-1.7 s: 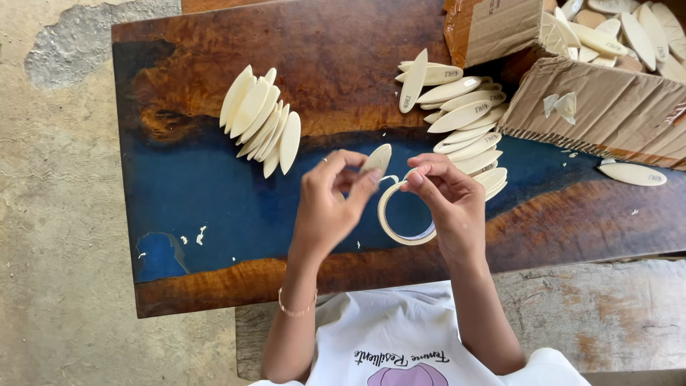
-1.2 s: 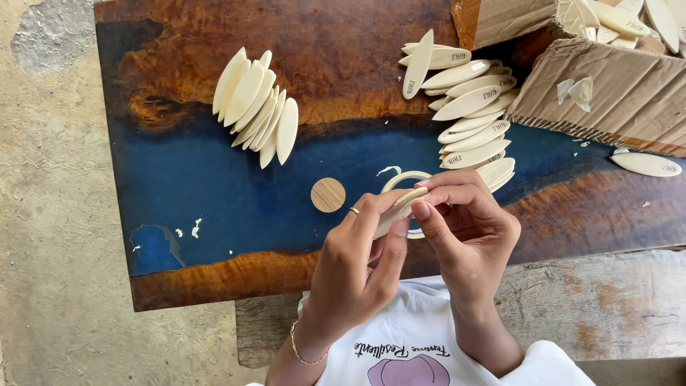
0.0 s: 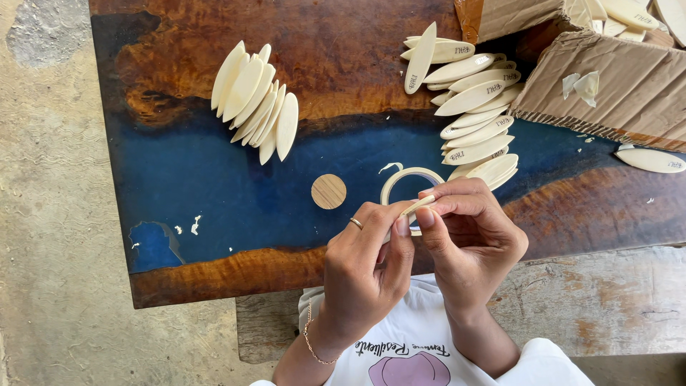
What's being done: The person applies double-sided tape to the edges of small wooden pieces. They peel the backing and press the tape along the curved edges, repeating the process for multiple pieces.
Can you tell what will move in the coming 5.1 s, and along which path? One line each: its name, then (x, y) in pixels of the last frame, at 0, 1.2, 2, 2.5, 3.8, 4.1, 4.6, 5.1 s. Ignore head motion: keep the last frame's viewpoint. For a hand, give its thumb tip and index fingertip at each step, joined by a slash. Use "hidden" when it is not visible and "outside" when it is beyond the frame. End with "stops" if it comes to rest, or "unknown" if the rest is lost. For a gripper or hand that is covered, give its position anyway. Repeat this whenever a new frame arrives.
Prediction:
cream surfboard-shaped wooden piece with wrinkled tape: (407, 213) (405, 225) (403, 226) (404, 227) (400, 228) (397, 225) (410, 197) (406, 219)
left hand: (405, 220)/(416, 205) (409, 229)/(417, 210) (403, 227)/(414, 209) (405, 228)/(414, 208) (379, 241)/(416, 215) (371, 238)/(416, 213) (379, 219)/(362, 180) (371, 222)/(376, 218)
right hand: (422, 208)/(429, 213) (422, 219)/(424, 224) (420, 229)/(444, 202) (418, 226)/(429, 219) (419, 214)/(420, 205) (414, 210)/(422, 201) (447, 200)/(458, 181) (443, 213)/(447, 199)

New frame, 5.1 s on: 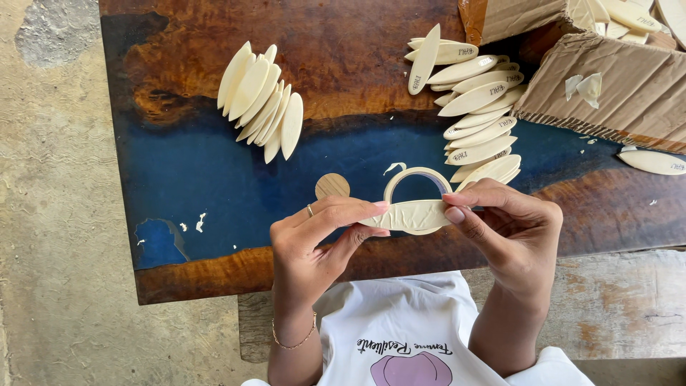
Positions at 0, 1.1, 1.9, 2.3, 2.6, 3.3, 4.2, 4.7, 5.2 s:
cream surfboard-shaped wooden piece with wrinkled tape: (411, 217) (392, 201) (361, 154) stops
roll of cream tape: (417, 199) (417, 199) (419, 201) (421, 207) (421, 211) (417, 210) (412, 214) stops
left hand: (376, 219)/(381, 215) (383, 207)/(375, 186) (355, 161)/(348, 140) (379, 172)/(377, 172) (375, 176)/(377, 179) (381, 173)/(382, 172) (366, 162)/(364, 166) (369, 163)/(386, 173) (370, 166)/(396, 161)
right hand: (447, 212)/(451, 198) (428, 194)/(406, 183) (418, 175)/(410, 161) (418, 181)/(410, 171) (415, 187)/(405, 176) (390, 176)/(388, 169) (395, 182)/(388, 173) (397, 178)/(396, 165) (407, 170)/(402, 160)

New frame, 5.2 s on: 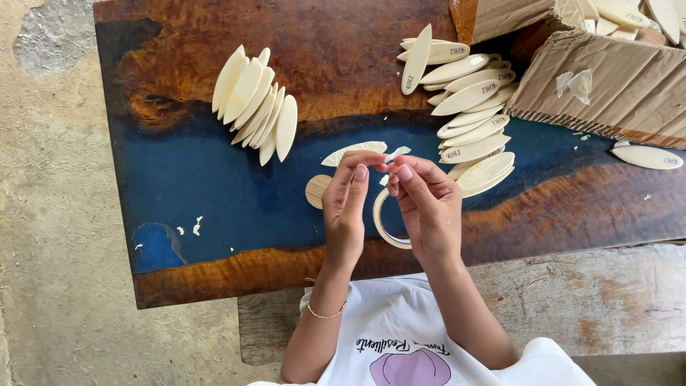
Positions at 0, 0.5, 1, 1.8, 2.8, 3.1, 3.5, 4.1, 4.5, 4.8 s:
cream surfboard-shaped wooden piece with wrinkled tape: (355, 153) (355, 153) (355, 153) (391, 197) (400, 217) (396, 210) (398, 217) (398, 222) stops
left hand: (363, 165)/(388, 160) (380, 171)/(397, 188) (364, 162)/(364, 139) (367, 167)/(388, 145) (377, 203)/(395, 188) (391, 208)/(409, 193) (391, 213)/(410, 204) (394, 216)/(417, 207) stops
right hand: (400, 169)/(395, 159) (389, 192)/(394, 169) (400, 205)/(399, 202) (415, 183)/(416, 173) (406, 222)/(420, 193) (402, 226)/(405, 210) (403, 228)/(432, 206) (405, 230)/(432, 214) stops

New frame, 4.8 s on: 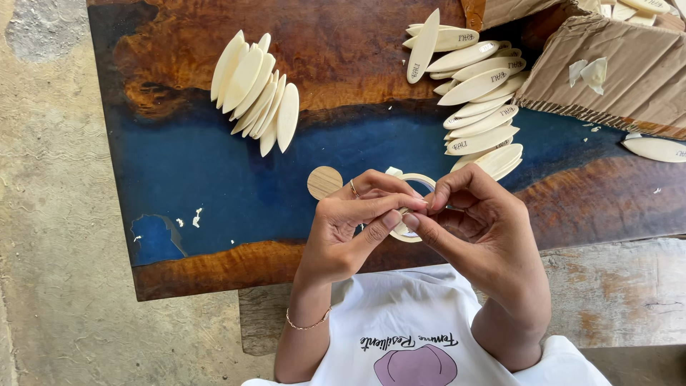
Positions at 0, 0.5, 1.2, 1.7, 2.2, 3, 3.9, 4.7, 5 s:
cream surfboard-shaped wooden piece with wrinkled tape: (404, 218) (406, 217) (406, 218) (407, 220) (406, 226) (405, 217) (401, 201) (409, 169) (426, 190)
left hand: (400, 213)/(422, 206) (400, 214)/(421, 205) (400, 216)/(421, 204) (408, 220)/(426, 210) (398, 215)/(418, 211) (385, 195)/(399, 182) (397, 197)/(386, 168) (374, 170)/(373, 141) (393, 210)/(388, 181)
right hand: (411, 220)/(437, 210) (413, 220)/(440, 208) (410, 222)/(434, 208) (412, 228)/(439, 214) (417, 221)/(432, 210) (420, 217)/(429, 216) (415, 207)/(415, 191) (420, 186)/(426, 154) (440, 200)/(442, 173)

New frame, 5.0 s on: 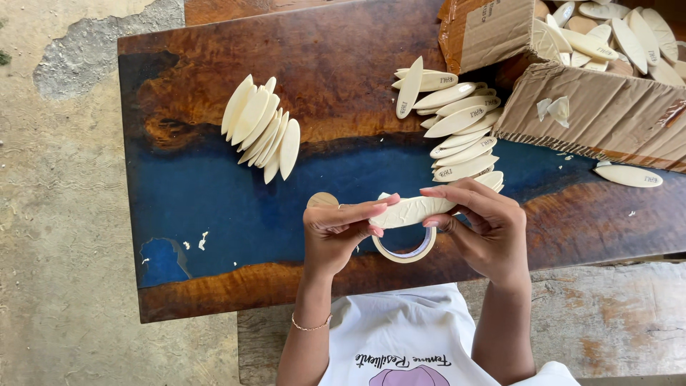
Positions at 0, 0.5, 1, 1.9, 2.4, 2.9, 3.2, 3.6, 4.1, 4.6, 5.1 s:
cream surfboard-shaped wooden piece with wrinkled tape: (412, 211) (413, 215) (405, 213) (604, 64) (603, 50) stops
cream surfboard-shaped wooden piece marked BALI: (456, 121) (456, 121) (456, 121) (456, 121) (456, 121) (465, 109) (401, 189) (340, 186) (330, 196) (349, 191) (345, 199)
left hand: (383, 230)/(378, 204) (398, 236)/(385, 202) (382, 217)/(382, 191) (274, 206)/(282, 184) (273, 208)/(288, 196) (268, 217)/(281, 204) (326, 212)/(345, 202) (341, 212)/(334, 188) (344, 208)/(335, 194) (355, 197)/(356, 187) (353, 209)/(352, 197)
right hand: (425, 220)/(426, 196) (425, 222)/(426, 196) (431, 212)/(424, 226) (595, 94)/(652, 73) (514, 131)/(517, 118) (467, 128)/(462, 122) (416, 187)/(411, 194) (407, 185)/(400, 181) (388, 197)/(382, 180) (383, 203)/(391, 182) (389, 196)/(386, 189)

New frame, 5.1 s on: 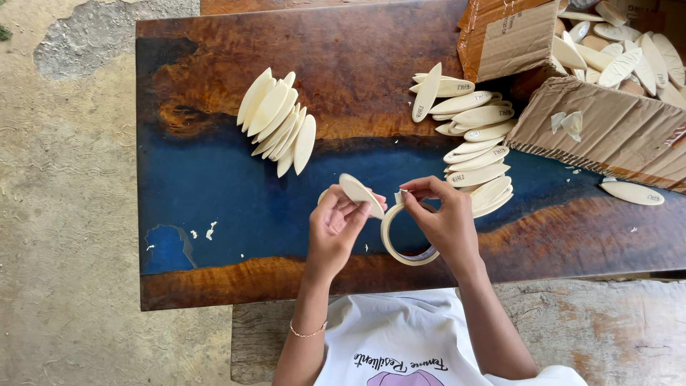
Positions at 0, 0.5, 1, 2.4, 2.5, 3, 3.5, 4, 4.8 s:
roll of cream tape: (413, 233) (416, 239) (425, 266) (422, 271) (423, 271) (422, 269) (423, 269) (417, 266) (398, 247)
cream surfboard-shaped wooden piece marked BALI: (362, 196) (376, 232) (386, 210) (427, 234) (427, 234) (426, 233) (429, 234) (423, 234) (404, 227)
left hand: (369, 206)/(369, 194) (377, 226)/(384, 234) (390, 211)/(393, 202) (411, 233)/(433, 223) (410, 234)/(433, 222) (403, 233)/(432, 222) (408, 232)/(437, 223) (404, 231)/(433, 224) (382, 224)/(411, 220)
right hand: (403, 196)/(400, 190) (418, 223)/(412, 218) (430, 247)/(429, 233) (436, 235)/(458, 233) (437, 236)/(457, 234) (434, 233)/(458, 235) (439, 234)/(458, 232) (433, 238)/(445, 227) (405, 233)/(420, 220)

